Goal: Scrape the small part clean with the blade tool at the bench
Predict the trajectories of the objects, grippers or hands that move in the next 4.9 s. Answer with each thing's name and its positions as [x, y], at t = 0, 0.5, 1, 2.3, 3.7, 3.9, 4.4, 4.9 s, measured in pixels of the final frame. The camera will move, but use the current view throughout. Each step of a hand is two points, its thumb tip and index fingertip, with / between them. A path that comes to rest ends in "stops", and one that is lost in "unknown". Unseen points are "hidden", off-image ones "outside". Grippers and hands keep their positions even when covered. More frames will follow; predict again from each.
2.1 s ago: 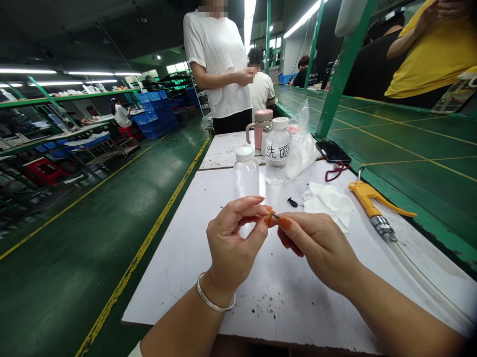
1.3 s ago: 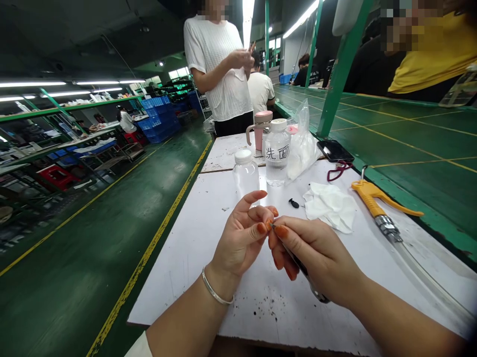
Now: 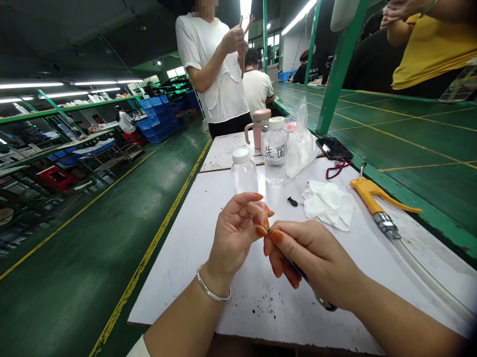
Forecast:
metal utility knife with black end: [303, 275] [308, 279] [304, 276] [306, 278] [302, 278] [302, 278] [306, 279] [292, 264]
left hand: [269, 226]/[261, 200] [271, 230]/[261, 207] [269, 234]/[258, 206] [271, 237]/[260, 213] [273, 243]/[257, 220] [275, 243]/[257, 222] [273, 245]/[261, 222] [271, 243]/[256, 222]
right hand: [270, 231]/[273, 264] [268, 235]/[273, 269] [272, 233]/[269, 263] [269, 238]/[271, 269] stops

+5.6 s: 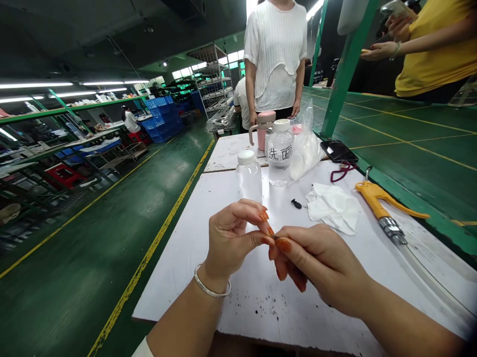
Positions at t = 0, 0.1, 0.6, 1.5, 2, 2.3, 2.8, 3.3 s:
metal utility knife with black end: [297, 263] [296, 263] [307, 279] [306, 280] [308, 283] [304, 279] [307, 277] [306, 270]
left hand: [278, 245]/[261, 224] [277, 245]/[262, 223] [279, 246]/[264, 225] [277, 247]/[262, 226] [278, 248]/[263, 228] [278, 246]/[260, 225] [274, 237]/[263, 226] [273, 235]/[261, 221]
right hand: [278, 241]/[277, 271] [277, 241]/[276, 270] [274, 241]/[274, 271] [276, 241]/[276, 271] [274, 243]/[272, 273] [277, 239]/[275, 270] [280, 235]/[280, 270] [281, 228]/[277, 258]

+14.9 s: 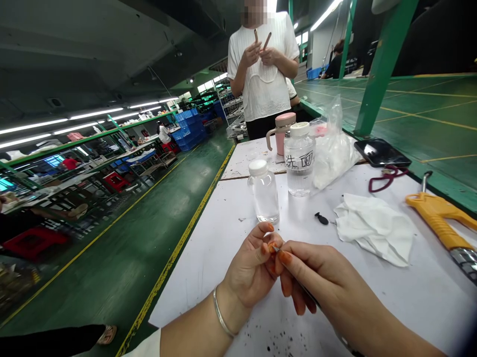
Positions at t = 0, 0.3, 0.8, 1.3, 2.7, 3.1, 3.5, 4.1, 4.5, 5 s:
metal utility knife with black end: [311, 297] [311, 297] [313, 298] hidden [311, 253] [315, 254] [318, 254] [319, 256] [323, 256] [336, 253]
left hand: [268, 245]/[270, 230] [268, 245]/[270, 231] [269, 238]/[263, 232] [264, 232]/[261, 229] [271, 239]/[274, 236] [273, 239]/[276, 238] [274, 238]/[275, 235] [272, 237]/[272, 236] [276, 239]/[276, 237] [275, 240]/[277, 237]
right hand: [276, 252]/[287, 290] [274, 251]/[285, 287] [278, 251]/[287, 288] [286, 240]/[287, 260] [287, 243]/[287, 251] [289, 242]/[283, 238] [289, 241]/[284, 239] [287, 242]/[285, 242] [289, 241]/[286, 238] [290, 242]/[288, 239]

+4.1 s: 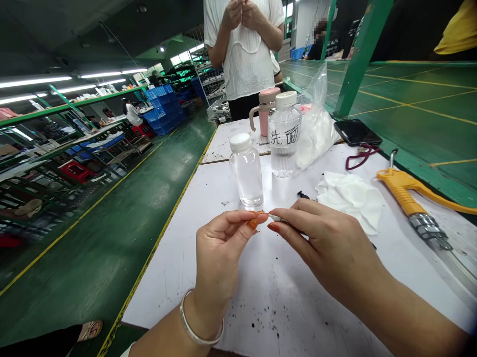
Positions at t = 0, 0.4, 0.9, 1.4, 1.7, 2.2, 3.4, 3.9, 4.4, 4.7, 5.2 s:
metal utility knife with black end: [304, 232] [308, 232] [320, 228] [319, 228] [324, 227] [318, 231] [335, 225] [314, 233] [313, 258] [312, 280] [308, 282]
left hand: [257, 217]/[257, 216] [260, 219]/[260, 217] [260, 220]/[261, 217] [258, 218]/[257, 216] [259, 218]/[257, 215] [256, 217]/[256, 216] [263, 223]/[263, 221] [256, 219]/[256, 216] [258, 225]/[257, 219] [257, 228]/[257, 222] [255, 235]/[258, 228]
right hand: [272, 222]/[269, 222] [274, 220]/[271, 217] [275, 221]/[272, 218] [276, 222]/[272, 219] [279, 217]/[276, 214] [274, 224]/[269, 221] [282, 218]/[279, 217] [274, 225]/[274, 227] [274, 222]/[276, 251] [272, 222]/[270, 252] [271, 229]/[268, 264]

